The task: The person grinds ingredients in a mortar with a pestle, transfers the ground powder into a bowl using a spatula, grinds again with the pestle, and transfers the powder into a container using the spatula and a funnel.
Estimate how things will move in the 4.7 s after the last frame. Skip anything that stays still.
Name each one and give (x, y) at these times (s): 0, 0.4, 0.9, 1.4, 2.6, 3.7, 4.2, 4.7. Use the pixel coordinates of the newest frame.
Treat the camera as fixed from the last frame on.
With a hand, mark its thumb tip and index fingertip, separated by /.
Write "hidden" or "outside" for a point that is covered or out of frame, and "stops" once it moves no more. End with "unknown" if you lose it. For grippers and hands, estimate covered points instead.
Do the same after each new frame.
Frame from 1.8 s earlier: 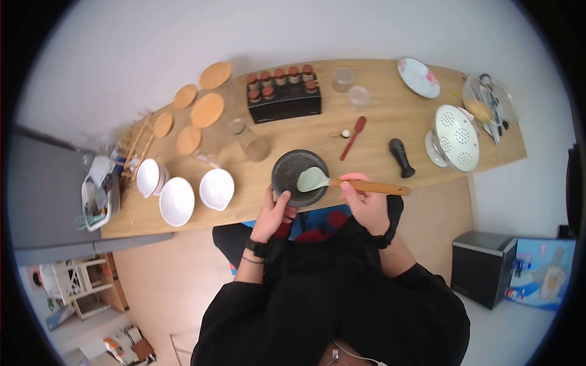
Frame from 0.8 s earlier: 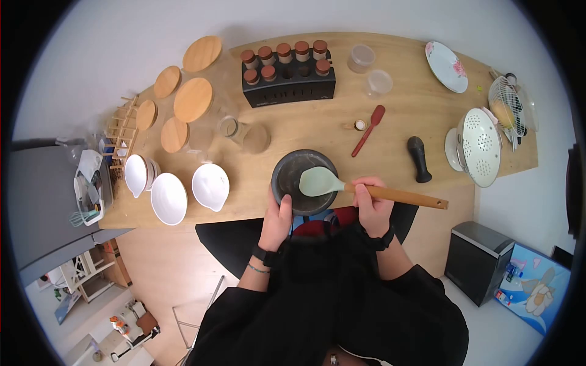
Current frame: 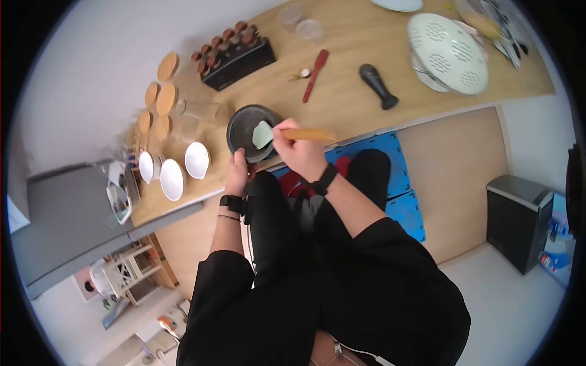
mint green spoon with wooden handle: (288, 135) (284, 124) (302, 126) (283, 133) (247, 178) (251, 152) (267, 139) (263, 144)
left hand: (240, 146)/(251, 156) (239, 149)/(250, 158) (241, 148)/(249, 152) (236, 160)/(234, 156) (230, 144)/(233, 146) (230, 145)/(231, 145) (231, 144)/(231, 141) (232, 145)/(235, 140)
right hand: (274, 133)/(277, 134) (282, 130)/(287, 129) (279, 129)/(282, 127) (295, 123)/(291, 125) (234, 193)/(236, 185) (248, 149)/(248, 153) (270, 136)/(266, 136) (284, 133)/(285, 133)

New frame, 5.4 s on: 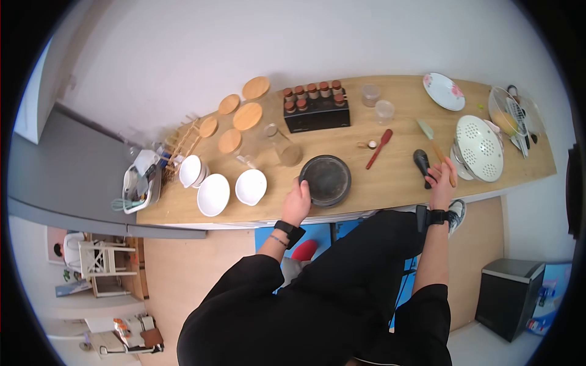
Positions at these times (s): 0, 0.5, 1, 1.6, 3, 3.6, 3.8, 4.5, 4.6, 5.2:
glass spice tube: (302, 105) (302, 105) (302, 105) hidden hidden hidden (307, 97) (301, 204) (292, 206) (299, 207)
brown spice tube stopper: (301, 102) (301, 102) (301, 102) hidden hidden hidden (300, 85) (292, 191) (283, 195) (292, 194)
left hand: (304, 182)/(303, 181) (305, 182)/(303, 178) (328, 131)/(323, 121) (344, 86)/(335, 87) (313, 96)/(311, 93) (307, 103)/(303, 97) (303, 89)/(299, 84) (293, 200)/(296, 186) (290, 203)/(285, 195) (291, 201)/(302, 192)
right hand: (446, 165)/(444, 158) (458, 184)/(453, 184) (442, 193)/(445, 185) (441, 213)/(439, 207) (412, 172)/(402, 168) (397, 160)/(391, 156) (394, 160)/(389, 157) (297, 215)/(305, 204) (289, 220)/(298, 210) (289, 215)/(300, 210)

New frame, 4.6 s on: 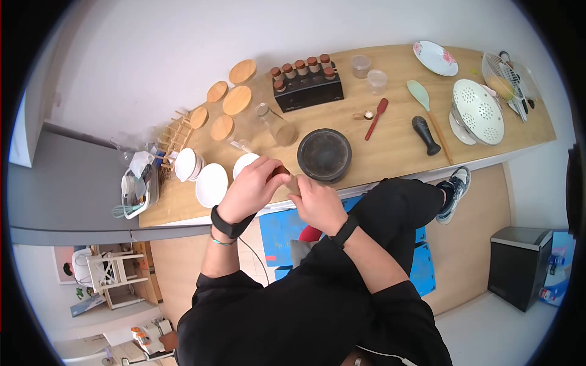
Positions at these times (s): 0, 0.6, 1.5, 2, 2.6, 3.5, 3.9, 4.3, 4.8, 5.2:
glass spice tube: (292, 183) (299, 183) (297, 171) (305, 168) (311, 173) (313, 141) (312, 136) (313, 136) stops
small red spatula: (376, 119) (376, 119) (376, 119) (376, 119) (376, 119) (376, 119) (377, 117) (380, 121) (379, 129) (392, 121)
left hand: (289, 179)/(283, 172) (290, 177)/(300, 166) (289, 163)/(280, 158) (293, 158)/(291, 152) (310, 181)/(314, 160) (325, 149)/(317, 138) (325, 140)/(318, 138) (328, 140)/(317, 140) (330, 140)/(315, 146) unknown
right hand: (291, 199)/(299, 187) (290, 193)/(301, 187) (291, 169)/(290, 173) (309, 159)/(295, 168) (320, 160)/(306, 179) (383, 101)/(380, 103) (367, 120)/(365, 122) (365, 118)/(370, 123) (366, 121)/(366, 129) (390, 123)/(394, 123)

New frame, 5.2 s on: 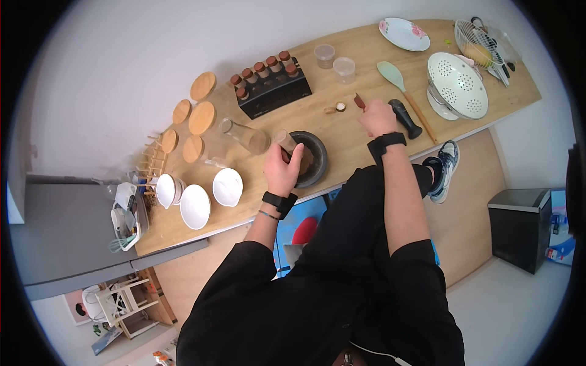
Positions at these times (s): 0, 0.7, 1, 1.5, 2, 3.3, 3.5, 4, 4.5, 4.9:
glass spice tube: (286, 142) (287, 143) (286, 142) (286, 142) (286, 143) (286, 145) (283, 146) (279, 146) (274, 146) (276, 121)
small red spatula: (365, 110) (357, 132) (343, 140) (304, 149) (327, 132) (310, 135) (298, 147) (299, 149) (297, 156) (322, 142)
right hand: (363, 113)/(367, 112) (371, 131)/(371, 117) (364, 152)/(362, 136) (323, 172)/(317, 163) (332, 160)/(319, 160) (327, 165)/(315, 167) (321, 168)/(310, 172) (317, 171)/(309, 176) (315, 175)/(311, 185) (328, 166)/(321, 180)

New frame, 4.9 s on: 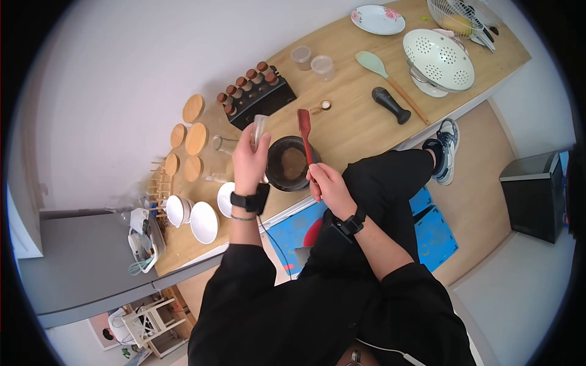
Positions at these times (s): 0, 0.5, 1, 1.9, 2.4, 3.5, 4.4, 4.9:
glass spice tube: (258, 131) (268, 122) (275, 116) stops
brown spice tube stopper: hidden hidden (264, 178) (261, 175) hidden (250, 179) stops
small red spatula: (307, 144) (315, 140) (321, 145) (344, 94) stops
black pestle: (391, 105) (391, 105) (391, 105) (391, 105) (388, 106) (286, 164) (278, 162) (277, 156)
left hand: (268, 137)/(259, 131) (283, 113)/(276, 105) (265, 144)/(256, 137) (267, 178)/(258, 174) (261, 169)/(260, 167) (262, 167)/(263, 163) stops
right hand: (313, 165)/(310, 180) (319, 161)/(314, 174) (324, 156)/(320, 170) (371, 109)/(372, 100) (391, 115)/(391, 95) (288, 168)/(286, 158) (278, 164)/(275, 153) (279, 162)/(276, 150)

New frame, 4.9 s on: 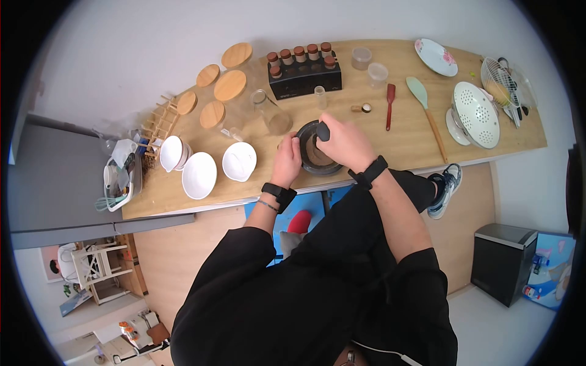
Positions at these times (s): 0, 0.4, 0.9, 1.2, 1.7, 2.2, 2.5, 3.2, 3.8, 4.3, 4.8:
black pestle: (322, 135) (320, 142) (319, 147) (318, 142) (320, 143) (321, 141) (321, 142) (324, 141) (322, 135) (313, 146) (317, 145)
left hand: (297, 138)/(297, 134) (297, 139)/(296, 135) (297, 139)/(296, 135) (297, 140)/(297, 136) (296, 138)/(296, 135) (296, 139)/(297, 135) (295, 138)/(294, 136) (299, 130)/(295, 133) stops
right hand: (324, 140)/(326, 129) (320, 149)/(321, 133) (322, 150)/(324, 135) (319, 146)/(321, 130) (320, 145)/(322, 129) (320, 145)/(323, 131) (320, 146)/(323, 133) (323, 145)/(325, 131) (319, 142)/(320, 126) (316, 149)/(316, 134) (318, 149)/(315, 134)

